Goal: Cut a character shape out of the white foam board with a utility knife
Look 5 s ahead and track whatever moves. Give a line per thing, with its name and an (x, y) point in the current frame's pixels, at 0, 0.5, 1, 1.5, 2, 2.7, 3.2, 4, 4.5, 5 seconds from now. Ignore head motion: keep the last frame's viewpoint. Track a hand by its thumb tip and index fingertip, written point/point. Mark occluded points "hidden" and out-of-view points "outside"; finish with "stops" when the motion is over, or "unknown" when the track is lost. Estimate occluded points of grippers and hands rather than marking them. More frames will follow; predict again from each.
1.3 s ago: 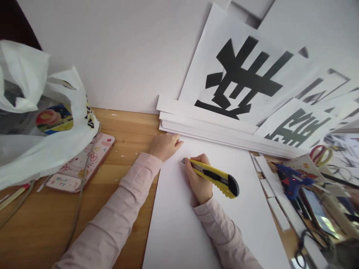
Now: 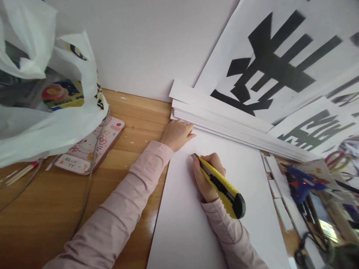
yellow utility knife: (220, 185) (220, 187) (221, 194) (221, 200) (223, 210) (222, 218) (221, 225) (221, 228) (229, 181) (227, 178)
left hand: (195, 135)/(188, 136) (194, 135)/(188, 135) (195, 135)/(188, 135) (194, 135)/(188, 136) (194, 135)/(188, 135) (194, 135)/(188, 136) (194, 135)/(188, 136) (194, 135)/(188, 136) (190, 131)/(186, 134) (188, 130)/(185, 133)
right hand: (196, 158)/(201, 165) (196, 159)/(202, 167) (195, 164)/(201, 171) (196, 168)/(202, 176) (196, 174)/(202, 183) (195, 180)/(202, 189) (195, 187)/(202, 197) (194, 192)/(202, 202) (200, 157)/(206, 161) (198, 156)/(205, 159)

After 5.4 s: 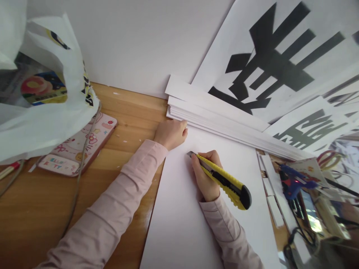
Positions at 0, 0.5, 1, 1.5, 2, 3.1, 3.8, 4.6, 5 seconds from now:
yellow utility knife: (222, 179) (211, 186) (213, 189) (212, 196) (214, 216) (220, 235) (219, 181) (216, 192) (216, 210)
right hand: (193, 155)/(199, 160) (190, 160)/(196, 163) (190, 161)/(197, 167) (190, 167)/(196, 170) (189, 181)/(195, 181) (194, 193)/(201, 200) (192, 157)/(198, 162) (191, 164)/(198, 170) (192, 175)/(197, 182)

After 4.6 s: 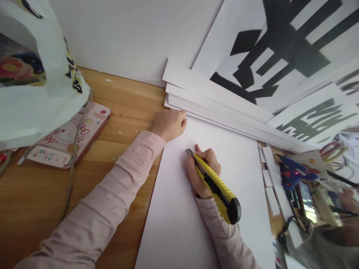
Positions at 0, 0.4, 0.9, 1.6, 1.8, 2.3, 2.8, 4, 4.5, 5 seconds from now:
yellow utility knife: (215, 184) (215, 202) (217, 222) (221, 221) (221, 220) (226, 174) (228, 176) (234, 201) (228, 190) (218, 183)
left hand: (183, 119)/(180, 121) (184, 119)/(180, 121) (183, 119)/(180, 122) (183, 120)/(180, 122) (183, 119)/(180, 122) (184, 120)/(181, 122) (183, 119)/(181, 121) (183, 119)/(180, 120) (178, 113)/(172, 114) (175, 126)/(160, 133)
right hand: (190, 156)/(196, 162) (190, 167)/(195, 174) (189, 180)/(194, 186) (190, 180)/(195, 188) (189, 180)/(195, 189) (193, 158)/(206, 173) (192, 161)/(206, 174) (191, 170)/(198, 182) (193, 165)/(198, 178) (199, 167)/(199, 179)

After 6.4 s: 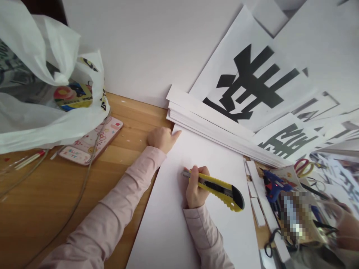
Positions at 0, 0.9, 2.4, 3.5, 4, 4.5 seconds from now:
yellow utility knife: (215, 188) (215, 183) (217, 192) (213, 193) stops
right hand: (196, 166)/(193, 177) (189, 165)/(193, 180) (193, 169)/(194, 185) (189, 169)/(191, 183) (192, 170)/(193, 187) (190, 170)/(191, 184)

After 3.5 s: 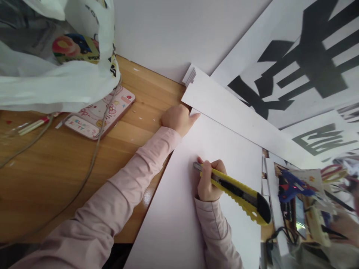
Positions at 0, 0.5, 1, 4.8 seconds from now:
yellow utility knife: (233, 189) (237, 192) (234, 190) (246, 176)
left hand: (199, 114)/(185, 120) (199, 114)/(186, 123) (199, 114)/(187, 124) (214, 123)/(206, 114)
right hand: (207, 159)/(206, 174) (212, 161)/(209, 179) (208, 160)/(206, 175) (234, 166)/(222, 157)

